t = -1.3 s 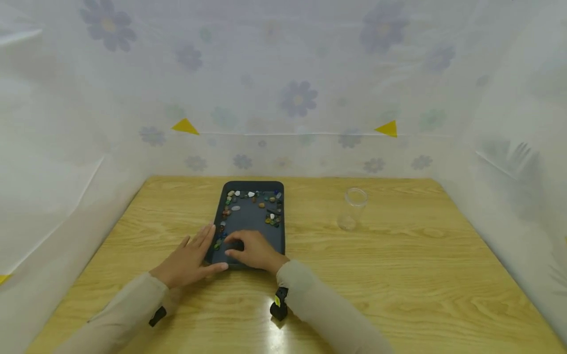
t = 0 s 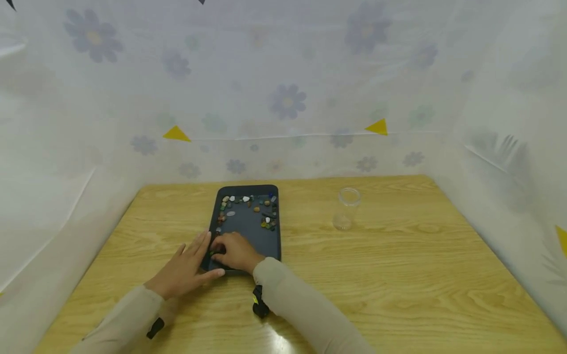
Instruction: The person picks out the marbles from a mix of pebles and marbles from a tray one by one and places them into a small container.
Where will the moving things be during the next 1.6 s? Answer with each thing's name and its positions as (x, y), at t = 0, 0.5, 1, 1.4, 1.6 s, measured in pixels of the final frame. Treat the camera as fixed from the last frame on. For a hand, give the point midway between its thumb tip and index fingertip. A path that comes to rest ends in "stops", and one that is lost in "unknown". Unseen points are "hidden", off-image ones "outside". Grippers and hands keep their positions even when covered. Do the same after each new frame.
yellow-green glass marble: (214, 253) (214, 254) (214, 253) (220, 240) (230, 231)
right hand: (213, 254) (215, 256) (215, 254) (222, 242) (230, 231)

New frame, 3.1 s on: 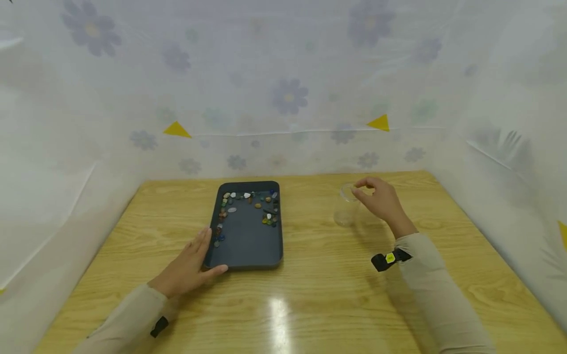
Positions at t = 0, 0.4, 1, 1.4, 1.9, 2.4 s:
right hand: (356, 189) (356, 189) (356, 189) (356, 187) (344, 179) (299, 188)

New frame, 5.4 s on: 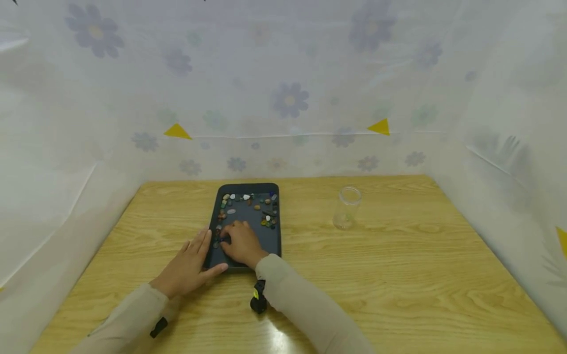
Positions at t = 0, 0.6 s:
blue glass marble: (222, 240) (234, 227)
right hand: (223, 241) (235, 229)

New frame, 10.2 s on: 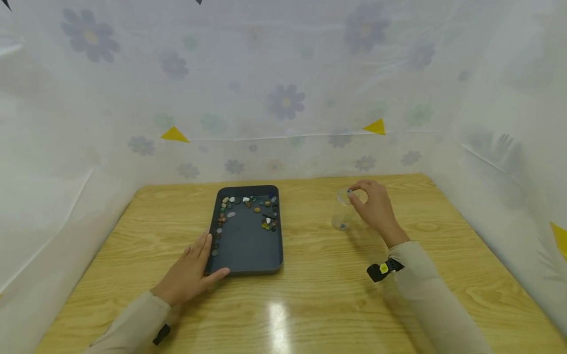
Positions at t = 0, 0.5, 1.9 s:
dark blue-green glass marble: (350, 191) (349, 192) (334, 217)
right hand: (351, 193) (351, 194) (333, 185)

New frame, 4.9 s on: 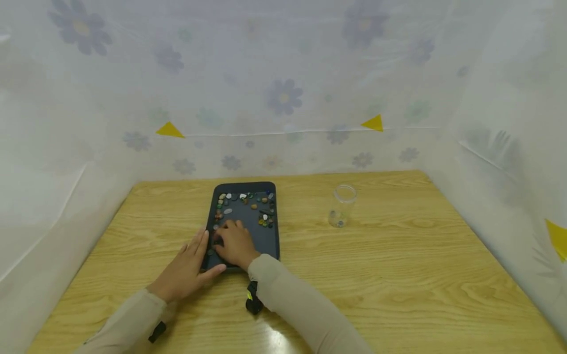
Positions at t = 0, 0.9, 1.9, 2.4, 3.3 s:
dark glass marble: (214, 242) (233, 231) (342, 183) (348, 189) (347, 191)
right hand: (216, 244) (236, 235) (343, 185) (351, 193) (349, 196)

